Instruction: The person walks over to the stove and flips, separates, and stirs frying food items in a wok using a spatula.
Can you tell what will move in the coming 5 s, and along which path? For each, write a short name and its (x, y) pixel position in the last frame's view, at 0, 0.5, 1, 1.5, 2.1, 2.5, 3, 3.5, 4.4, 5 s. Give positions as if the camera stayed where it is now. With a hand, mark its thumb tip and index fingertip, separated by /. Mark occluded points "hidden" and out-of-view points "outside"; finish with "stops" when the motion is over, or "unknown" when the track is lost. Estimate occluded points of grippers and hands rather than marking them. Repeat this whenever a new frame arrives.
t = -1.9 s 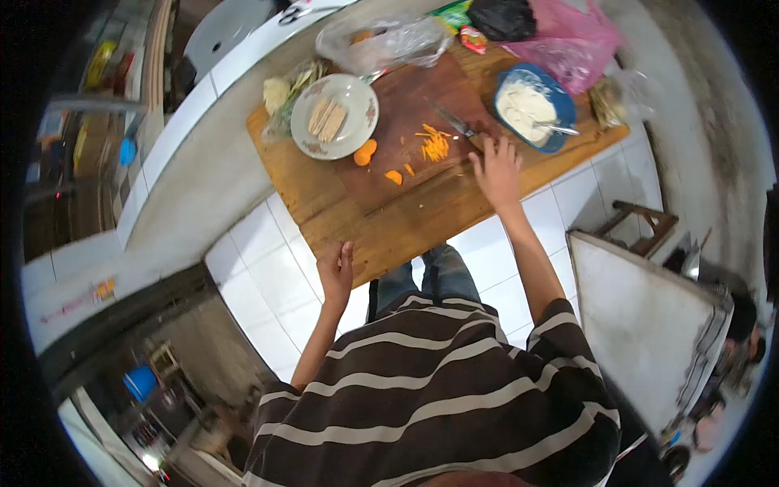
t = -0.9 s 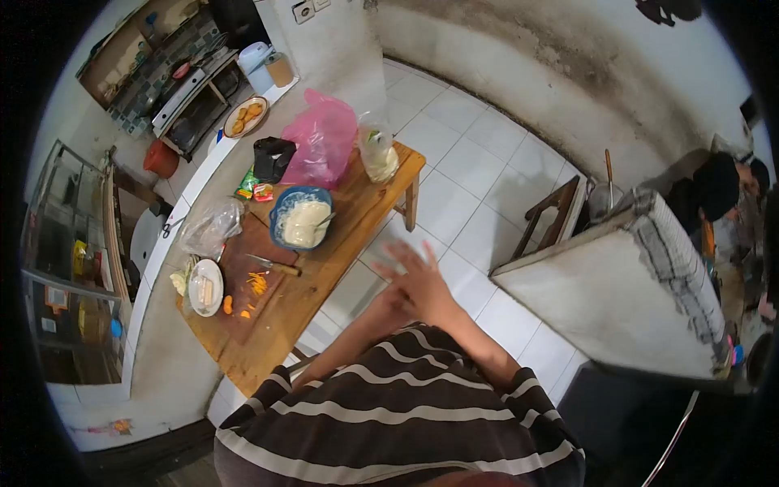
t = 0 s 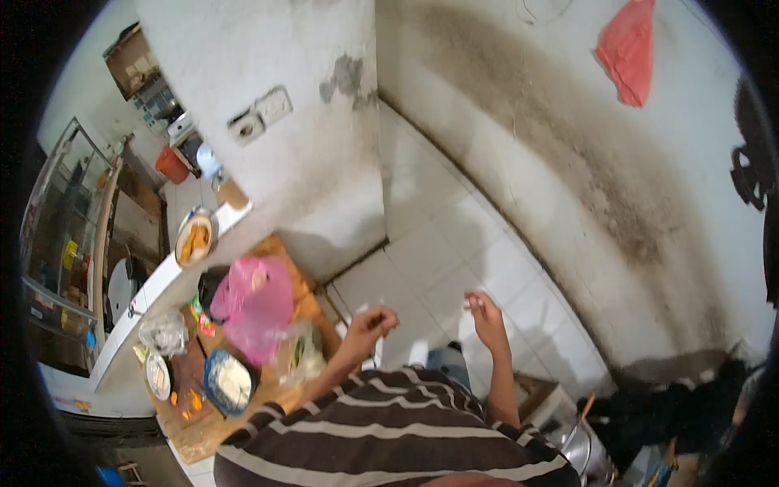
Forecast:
left hand: (394, 322)/(394, 326) (431, 164)/(436, 178) (402, 80)/(409, 89) (376, 60)/(374, 64) (305, 48)/(311, 50) (266, 52)/(271, 53) (226, 75)/(230, 75) (203, 77)/(203, 78) (193, 83)/(194, 84) (192, 83)/(193, 84)
right hand: (471, 299)/(468, 295) (466, 134)/(460, 138) (415, 72)/(412, 78) (377, 50)/(375, 55) (312, 42)/(311, 46) (274, 44)/(273, 48) (230, 66)/(230, 70) (232, 64)/(232, 67) (238, 75)/(241, 73) (238, 75)/(243, 73)

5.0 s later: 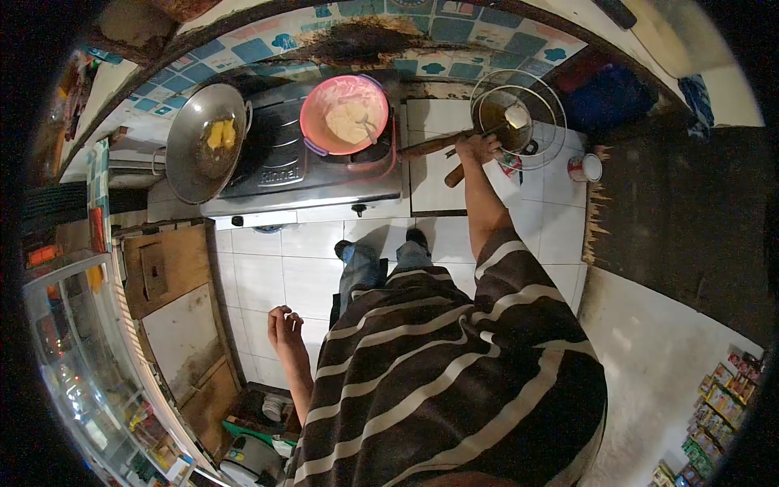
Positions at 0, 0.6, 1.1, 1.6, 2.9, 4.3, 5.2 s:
metal spatula with dark handle: (500, 125) (500, 125) (508, 122) (455, 117) (186, 180) (183, 172) (179, 159)
yellow battered fritter: (215, 135) (215, 135) (215, 135) (215, 135) (215, 135) (189, 147) (179, 152)
golden battered fritter: (229, 134) (229, 134) (229, 134) (229, 134) (229, 134) (202, 137) (198, 149)
left hand: (278, 313)/(285, 312) (273, 309)/(280, 310) (264, 293)/(272, 295) (261, 292)/(275, 296) (140, 235)/(146, 246) (137, 238)/(142, 247) (133, 243)/(139, 250)
right hand: (461, 141)/(477, 139) (461, 136)/(478, 136) (501, 133)/(503, 141) (466, 179)/(460, 170) (188, 187)/(189, 195) (180, 193)/(182, 187) (176, 176)/(177, 174)

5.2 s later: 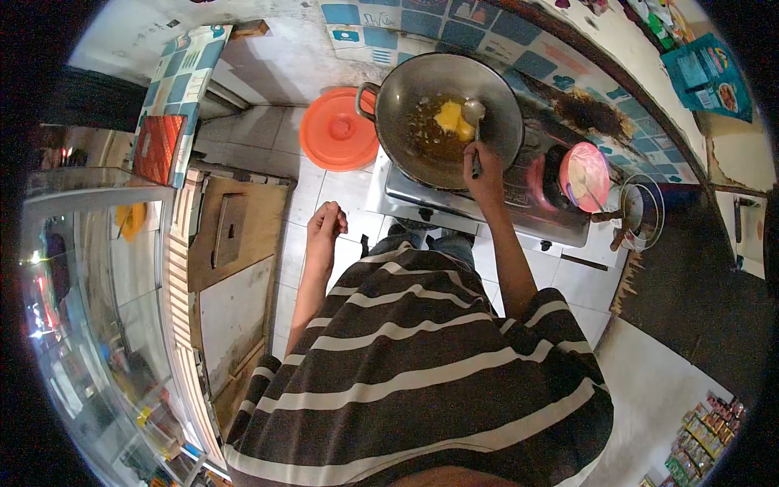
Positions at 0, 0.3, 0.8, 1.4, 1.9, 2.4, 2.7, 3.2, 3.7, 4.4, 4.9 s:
metal spatula with dark handle: (476, 134) (476, 135) (473, 153) (487, 156) (498, 157) (497, 161) (495, 162) (497, 159) (494, 155) (483, 152) (483, 152)
yellow battered fritter: (448, 116) (435, 120) (436, 124) (448, 132) (457, 137) (457, 136) (459, 138) (460, 134) (456, 132) (455, 130) (453, 126)
golden battered fritter: (464, 127) (462, 131) (463, 115) (480, 124) stops
left hand: (333, 204)/(341, 220) (334, 204)/(342, 221) (354, 211)/(353, 206) (390, 231)/(391, 236) (403, 230)/(409, 246) (401, 269)/(394, 288) (441, 297)/(450, 281) (444, 305)/(452, 292) (415, 265)/(410, 275) (424, 258)/(423, 256) (427, 254)/(426, 252)
right hand: (469, 153)/(469, 151) (469, 157)/(471, 150) (471, 169)/(474, 162) (504, 155)/(499, 162) (510, 153)/(505, 156) (507, 160)/(501, 162) (505, 159)/(502, 162) (510, 157)/(504, 163) (504, 149)/(500, 155) (497, 144)/(490, 150) (494, 149)/(489, 158)

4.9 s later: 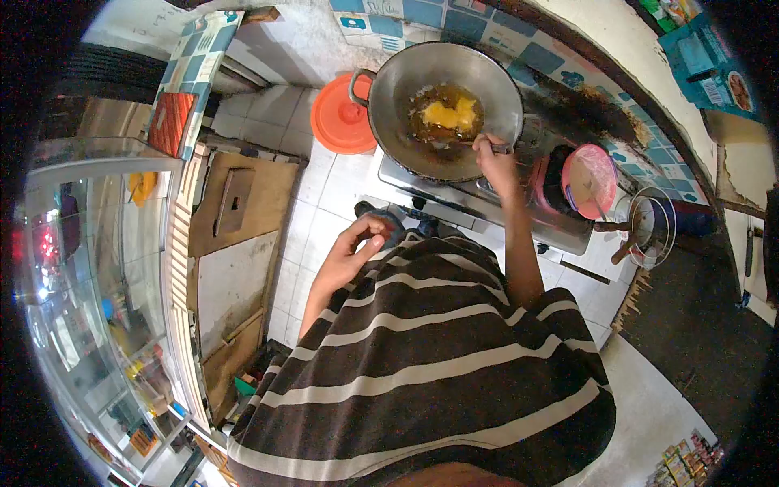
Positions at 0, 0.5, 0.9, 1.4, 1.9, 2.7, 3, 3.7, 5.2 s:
metal spatula with dark handle: (467, 142) (476, 125) (476, 121) (473, 128) (479, 141) (473, 152) (472, 144) stops
left hand: (383, 238)/(384, 236) (384, 236)/(386, 232) (384, 235)/(386, 233) (383, 234)/(386, 233) (401, 269)/(399, 264) (399, 272)/(396, 270) (396, 271)/(393, 271) (394, 276)/(393, 270) (393, 264)/(393, 270)

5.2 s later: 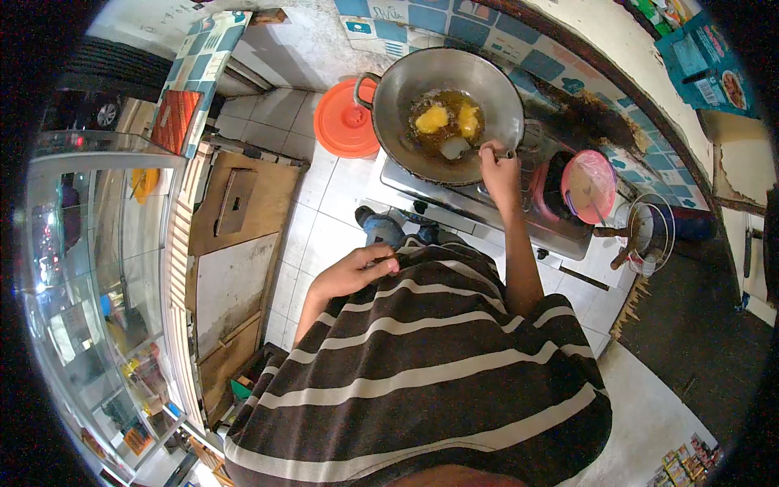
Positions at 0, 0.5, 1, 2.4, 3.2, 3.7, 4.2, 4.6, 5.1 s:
metal spatula with dark handle: (475, 149) (475, 149) (469, 144) (482, 157) (465, 158) (474, 156) (440, 153) (452, 148) (456, 153)
yellow battered fritter: (431, 119) (431, 118) (433, 115) (439, 115) (439, 118) (444, 108) (426, 101) (434, 105) (440, 106)
golden battered fritter: (467, 119) (467, 119) (468, 119) (469, 127) (463, 129) (465, 118) (441, 107) (449, 113) (456, 115)
left hand: (396, 263)/(396, 269) (395, 264)/(396, 270) (395, 266)/(395, 269) outside (453, 486)/(450, 454) (367, 222)/(375, 226) (326, 176)/(333, 188) (332, 166)/(337, 178) (343, 173)/(342, 190)
right hand: (485, 149)/(481, 154) (487, 149)/(483, 155) (482, 145)/(476, 149) (491, 156)/(493, 149) (481, 154)/(478, 161) (484, 152)/(480, 162) (445, 147)/(452, 151) (461, 143)/(459, 151) (463, 150)/(462, 155)

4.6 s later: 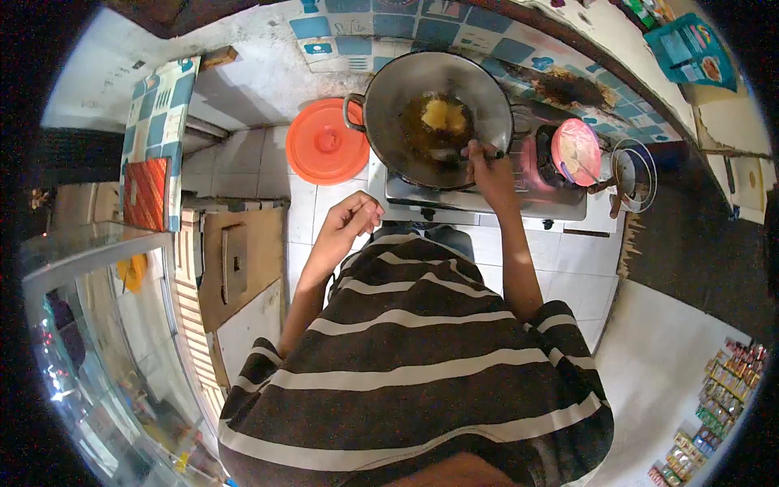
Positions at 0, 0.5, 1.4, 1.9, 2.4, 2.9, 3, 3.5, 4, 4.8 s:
metal spatula with dark handle: (464, 153) (471, 159) (463, 162) (462, 163) (462, 167) (461, 163) (461, 162) (454, 161) (454, 159) (460, 136)
left hand: (373, 205)/(379, 216) (381, 208)/(383, 225) (364, 245)/(360, 248) (364, 243)/(359, 246) (373, 239)/(368, 243) (372, 247)/(365, 250) (372, 247)/(364, 250) (362, 247)/(355, 250) (358, 245)/(351, 249) (356, 243)/(348, 246)
right hand: (473, 148)/(471, 155) (478, 154)/(476, 158) (464, 166)/(463, 164) (469, 161)/(466, 170) (468, 168)/(467, 171) (464, 165)/(463, 162) (465, 163)/(464, 162) (458, 164)/(456, 160) (455, 161)/(456, 159) (467, 144)/(464, 149)

